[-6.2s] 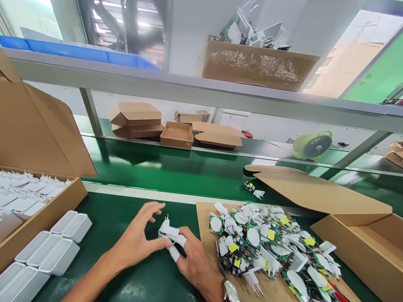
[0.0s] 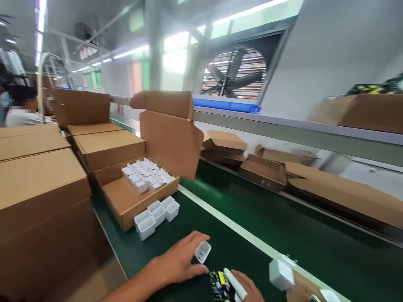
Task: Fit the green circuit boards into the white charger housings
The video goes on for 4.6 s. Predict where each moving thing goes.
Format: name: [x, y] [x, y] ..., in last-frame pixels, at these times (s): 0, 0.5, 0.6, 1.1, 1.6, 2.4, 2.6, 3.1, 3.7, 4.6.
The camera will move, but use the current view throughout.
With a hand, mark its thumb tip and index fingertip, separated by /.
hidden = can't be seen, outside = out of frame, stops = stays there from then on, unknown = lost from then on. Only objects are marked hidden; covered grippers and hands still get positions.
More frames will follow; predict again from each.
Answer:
white charger housing: [202, 252] [220, 257] [219, 258] [226, 273] [225, 273] [225, 273] [228, 278] [230, 274] [235, 278] [239, 275]
green circuit board with plug cap: hidden hidden hidden [242, 281] [238, 285] [237, 281] [237, 285] [232, 273] [233, 270] [237, 264]
left hand: [208, 274]/[213, 239] [223, 290]/[228, 240] [224, 290]/[225, 238] [222, 282]/[236, 252] [220, 282]/[232, 249] [222, 281]/[233, 249] [225, 289]/[238, 255] [229, 284]/[229, 251] [237, 270]/[240, 260] [227, 265]/[238, 251]

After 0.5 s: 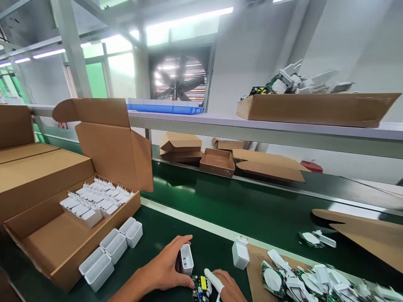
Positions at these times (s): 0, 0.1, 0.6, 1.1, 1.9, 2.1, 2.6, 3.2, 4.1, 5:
white charger housing: [186, 259] [185, 261] [190, 277] [189, 277] [188, 278] [191, 281] [193, 276] [200, 276] [203, 275] [200, 279]
green circuit board with plug cap: hidden hidden [205, 277] [203, 281] [201, 279] [202, 282] [197, 273] [198, 267] [199, 261] [195, 264]
left hand: [191, 293]/[192, 238] [192, 293]/[189, 236] [190, 286]/[197, 249] [189, 286]/[194, 247] [190, 285]/[194, 248] [193, 292]/[198, 252] [194, 286]/[193, 250] [199, 268]/[203, 254] [189, 268]/[198, 248] [195, 276]/[195, 258]

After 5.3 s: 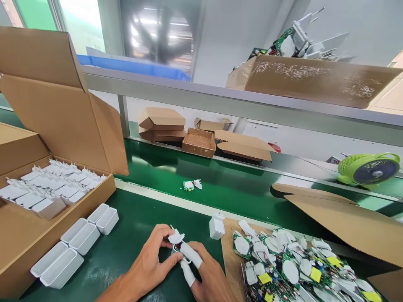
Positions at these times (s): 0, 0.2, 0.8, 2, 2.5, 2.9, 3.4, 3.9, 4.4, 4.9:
white charger housing: [181, 250] [181, 253] [187, 251] [211, 230] [209, 228] stops
white charger housing: [108, 221] [108, 221] [108, 221] hidden hidden hidden [114, 219] [169, 238] [174, 236] [175, 245]
green circuit board with plug cap: [190, 185] [190, 185] [190, 185] [190, 185] [220, 233] [260, 297] outside outside [225, 249] [219, 240]
left hand: [177, 251]/[177, 235] [182, 266]/[177, 229] [187, 276]/[182, 231] [209, 240]/[206, 233] unknown
right hand: [190, 262]/[181, 249] [188, 258]/[180, 246] [193, 250]/[184, 242] unknown

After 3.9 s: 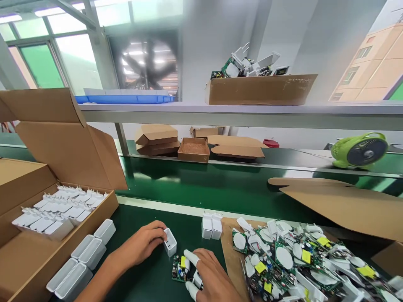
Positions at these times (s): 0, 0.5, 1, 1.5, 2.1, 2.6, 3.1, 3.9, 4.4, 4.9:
white charger housing: [169, 242] [175, 239] [175, 246] [176, 247] [178, 250] [180, 249] [178, 248] [181, 247] [183, 242] [182, 243]
green circuit board with plug cap: [181, 268] [196, 239] [185, 240] [187, 246] [188, 247] [180, 243] [175, 240] [181, 238] [179, 231] [179, 233]
left hand: [162, 235]/[167, 244] [172, 253]/[173, 223] [171, 256]/[176, 225] [172, 259]/[176, 227] [176, 263]/[179, 229] [177, 251]/[178, 229] [172, 234]/[176, 229] [167, 228]/[172, 213] [168, 236]/[173, 218] [179, 249]/[179, 236]
right hand: [204, 286]/[186, 266] [206, 258]/[199, 235] [202, 266]/[191, 234] [203, 280]/[189, 244] [202, 279]/[185, 241] [193, 259]/[186, 241] [195, 271]/[179, 251] [197, 264]/[183, 247] [198, 256]/[181, 243] [196, 260]/[185, 243]

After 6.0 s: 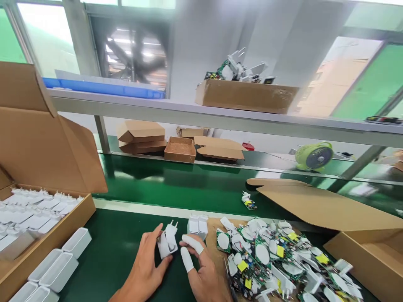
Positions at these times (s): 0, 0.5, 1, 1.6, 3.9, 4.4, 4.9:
white charger housing: [166, 244] [184, 225] [184, 223] [185, 221] [182, 223] stops
white charger housing: [77, 242] [77, 242] [77, 242] [77, 242] hidden hidden [149, 261]
green circuit board with plug cap: [249, 201] [249, 201] [249, 201] [249, 201] [213, 206] [215, 243] [198, 274]
left hand: [165, 251]/[162, 225] [183, 237]/[179, 213] [127, 234]/[131, 216] [186, 225]/[189, 220] [211, 215]/[205, 202] [184, 240]/[184, 221] [161, 264]/[168, 250]
right hand: [185, 250]/[184, 236] [201, 247]/[206, 221] unknown

